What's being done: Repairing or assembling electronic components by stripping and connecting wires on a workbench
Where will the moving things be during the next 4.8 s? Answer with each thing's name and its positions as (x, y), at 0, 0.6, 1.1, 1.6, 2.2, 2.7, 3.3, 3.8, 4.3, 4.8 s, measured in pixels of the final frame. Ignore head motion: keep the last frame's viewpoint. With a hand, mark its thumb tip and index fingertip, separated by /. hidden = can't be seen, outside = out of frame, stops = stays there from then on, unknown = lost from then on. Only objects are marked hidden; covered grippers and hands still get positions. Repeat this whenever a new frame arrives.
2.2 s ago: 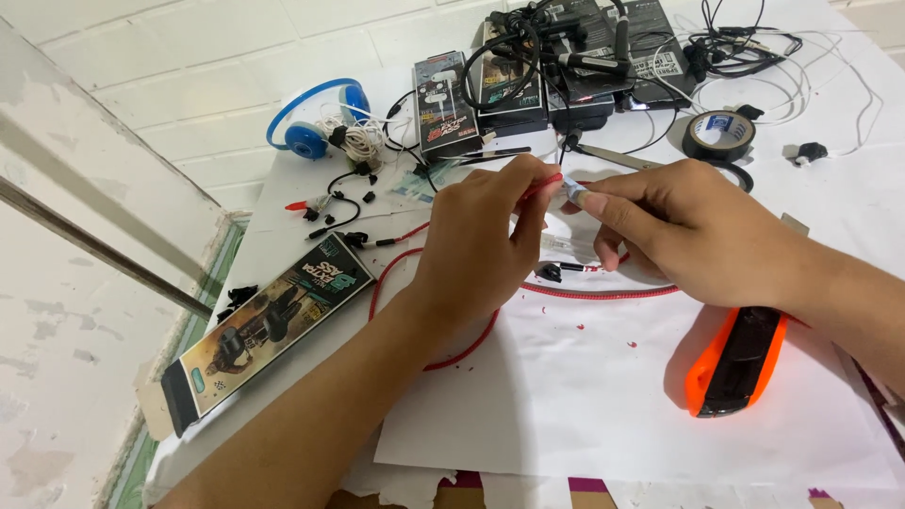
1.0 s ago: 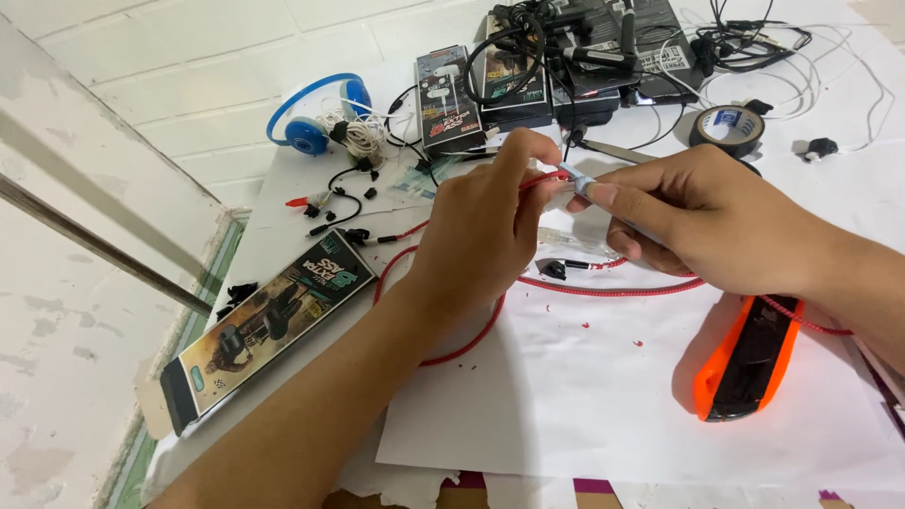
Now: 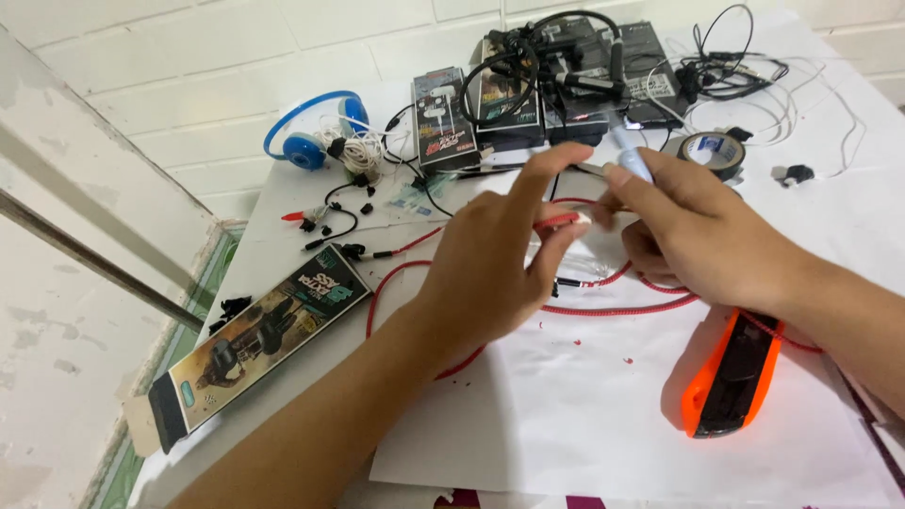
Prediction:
red braided cable: (580, 311) (584, 310) (565, 334) (518, 313) (515, 310) (511, 305) (511, 304) (510, 305) (511, 306) (518, 307)
light blue craft knife: (631, 156) (660, 158) (671, 147) (568, 209) (602, 232) (599, 224) (570, 212) (593, 212) (575, 216) (594, 210)
left hand: (582, 228)/(582, 157) (596, 249)/(568, 200) (584, 247)/(603, 251) (549, 226)/(565, 224) (563, 220)/(567, 227) (564, 210)/(556, 220) (555, 197)/(559, 206) (550, 193)/(556, 204) (557, 202)/(560, 225) (558, 205)/(568, 237)
right hand: (606, 172)/(609, 221) (584, 230)/(649, 216) (591, 213)/(675, 189) (581, 216)/(596, 245) (581, 246)/(609, 251) (575, 237)/(621, 248) (580, 218)/(589, 252) (582, 217)/(576, 233) (588, 208)/(614, 258) (589, 222)/(593, 219)

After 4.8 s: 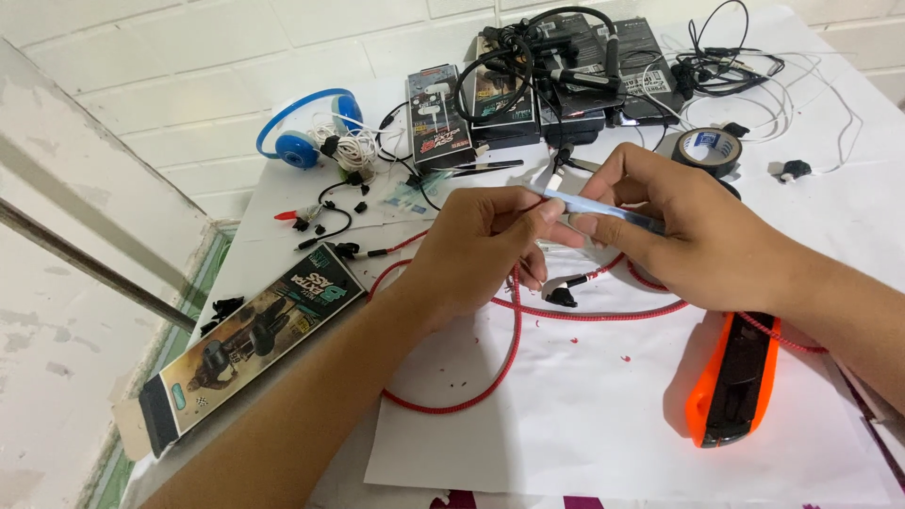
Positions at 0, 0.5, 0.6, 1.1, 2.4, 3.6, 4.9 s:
red braided cable: (518, 307) (529, 306) (529, 307) (536, 311) (526, 310) (538, 311) (525, 302)
light blue craft knife: (594, 208) (597, 197) (594, 200) (591, 206) (590, 222) (594, 221) (617, 250)
left hand: (557, 203)/(567, 236) (559, 201)/(555, 199) (558, 201)/(551, 197) (557, 218)/(557, 197) (559, 204)/(546, 235) (567, 217)/(558, 202) (586, 231)/(585, 210)
right hand: (588, 220)/(593, 217) (587, 214)/(606, 206) (585, 214)/(605, 209) (582, 222)/(605, 223) (581, 235)/(589, 228) (575, 234)/(595, 231) (615, 142)/(638, 177)

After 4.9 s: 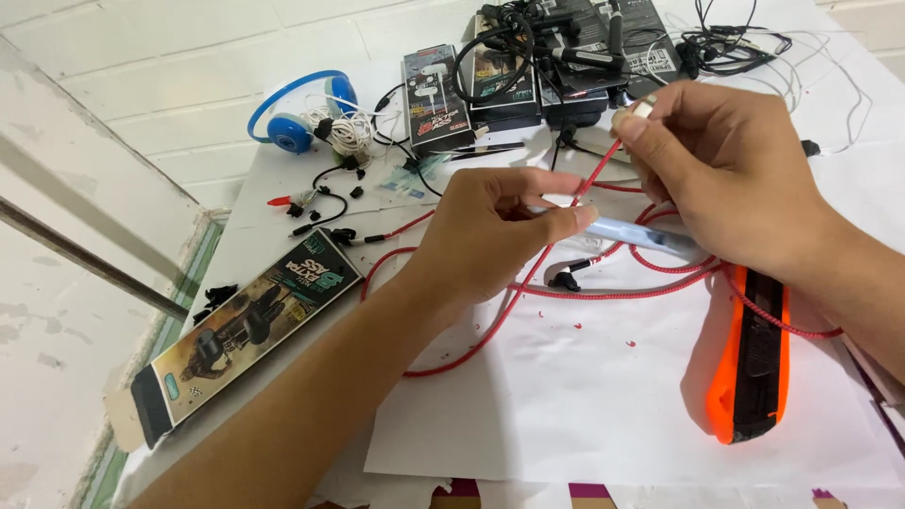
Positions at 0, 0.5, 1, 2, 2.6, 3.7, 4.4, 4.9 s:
red braided cable: (526, 287) (510, 280) (514, 292) stops
light blue craft knife: (622, 232) (619, 192) (576, 191) (573, 199) (575, 192) (581, 195) (596, 191) (603, 186)
left hand: (590, 213)/(588, 192) (564, 192)/(553, 170) (571, 217)/(560, 184) (579, 232)/(564, 190) (578, 224)/(561, 206) (582, 202)/(556, 213) (571, 196)/(552, 204) (570, 194)/(555, 210)
right hand: (620, 119)/(644, 157) (592, 190)/(598, 225) (595, 182)/(601, 228) (593, 195)/(605, 241) (598, 190)/(604, 238) (597, 193)/(603, 237) (595, 200)/(590, 218) (595, 194)/(587, 204)

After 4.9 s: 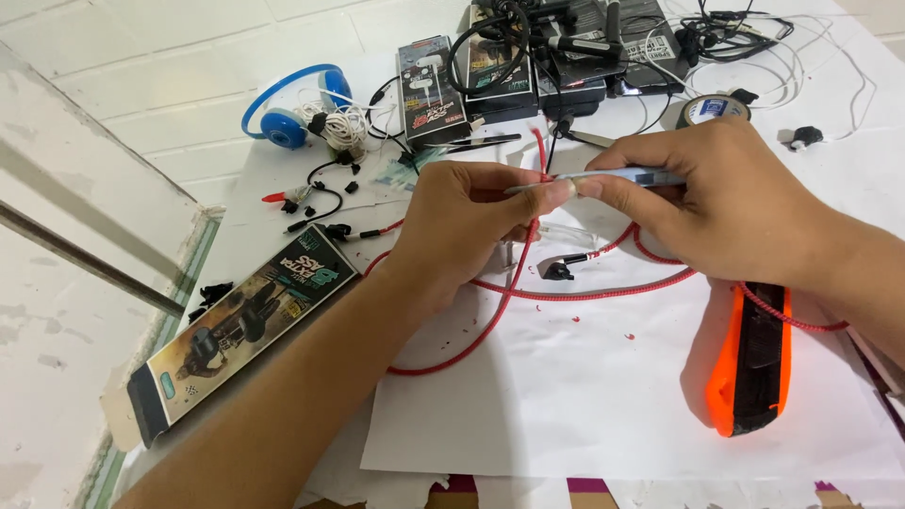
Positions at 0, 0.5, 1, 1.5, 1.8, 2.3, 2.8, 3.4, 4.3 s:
red braided cable: (509, 291) (511, 288) (519, 295) (516, 285) (526, 289) (535, 290) (531, 273) (538, 251) (526, 265)
light blue craft knife: (601, 177) (604, 186) (599, 176) (613, 195) (615, 223) (636, 231) (619, 222) (612, 214) (577, 187)
left hand: (567, 186)/(552, 202) (570, 195)/(556, 184) (568, 188)/(553, 199) (569, 202)/(559, 178) (590, 211)/(571, 204) (607, 221)/(589, 164) (589, 210)/(571, 194) (578, 199)/(574, 194) (568, 207)/(562, 179)
right hand: (593, 186)/(586, 196) (594, 196)/(583, 211) (595, 187)/(581, 195) (590, 203)/(590, 228) (583, 178)/(577, 227) (579, 176)/(575, 192) (625, 95)/(630, 112) (629, 119)/(644, 156) (585, 186)/(589, 216)

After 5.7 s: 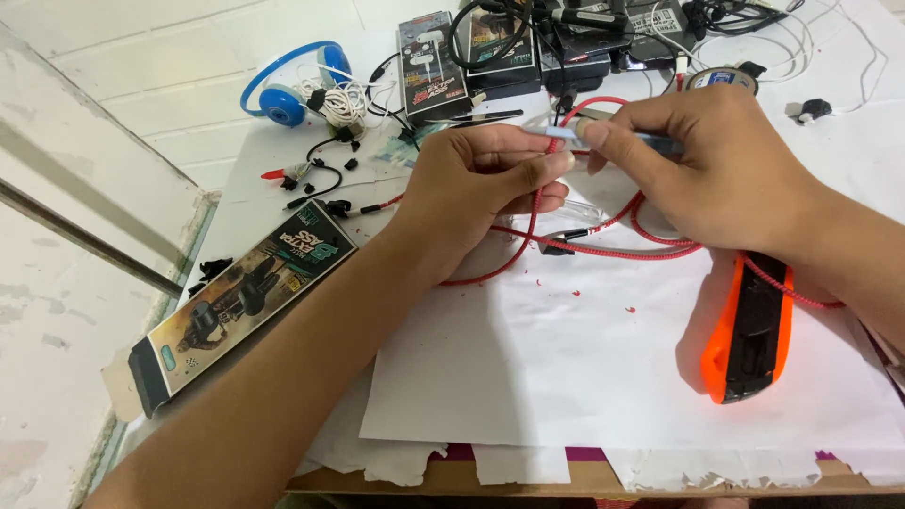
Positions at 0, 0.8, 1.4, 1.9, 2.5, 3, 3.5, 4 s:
light blue craft knife: (574, 136) (568, 150) (573, 153) (570, 160) (574, 152) (579, 132) (576, 138) (570, 146)
right hand: (592, 135)/(598, 179) (589, 146)/(606, 196) (592, 145)/(601, 194) (589, 148)/(597, 199) (588, 142)/(590, 193) (596, 132)/(593, 179) (593, 133)/(592, 186) (588, 143)/(593, 192)

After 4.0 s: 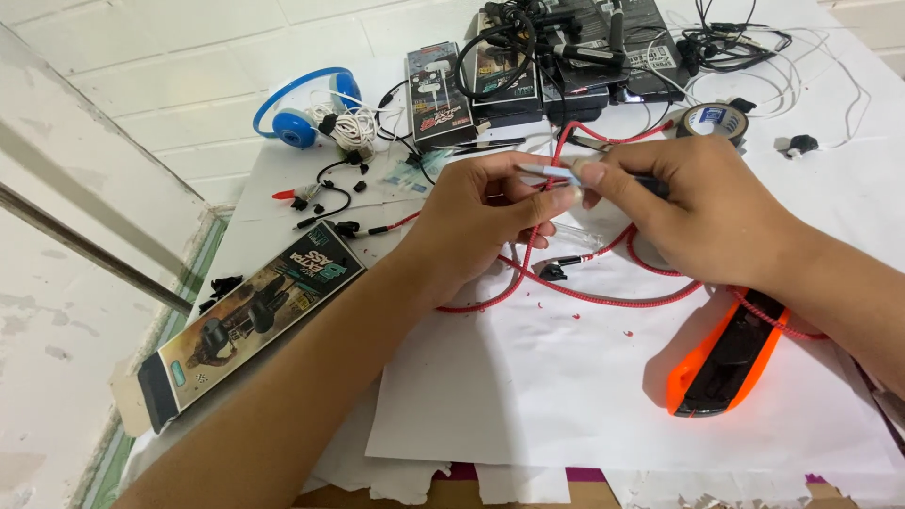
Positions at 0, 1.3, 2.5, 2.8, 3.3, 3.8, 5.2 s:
light blue craft knife: (571, 174) (573, 191) (575, 173) (577, 176) (578, 181) (575, 183) (592, 179)
left hand: (572, 199)/(570, 176) (570, 198)/(566, 181) (570, 196)/(569, 188) (570, 196)/(567, 193) (566, 178)/(563, 201) (562, 177)/(567, 183) (562, 169)/(560, 193)
right hand: (589, 172)/(593, 218) (593, 181)/(594, 225) (591, 165)/(588, 212) (591, 167)/(592, 224) (588, 173)/(591, 222) (586, 186)/(584, 218) (587, 182)/(572, 197)

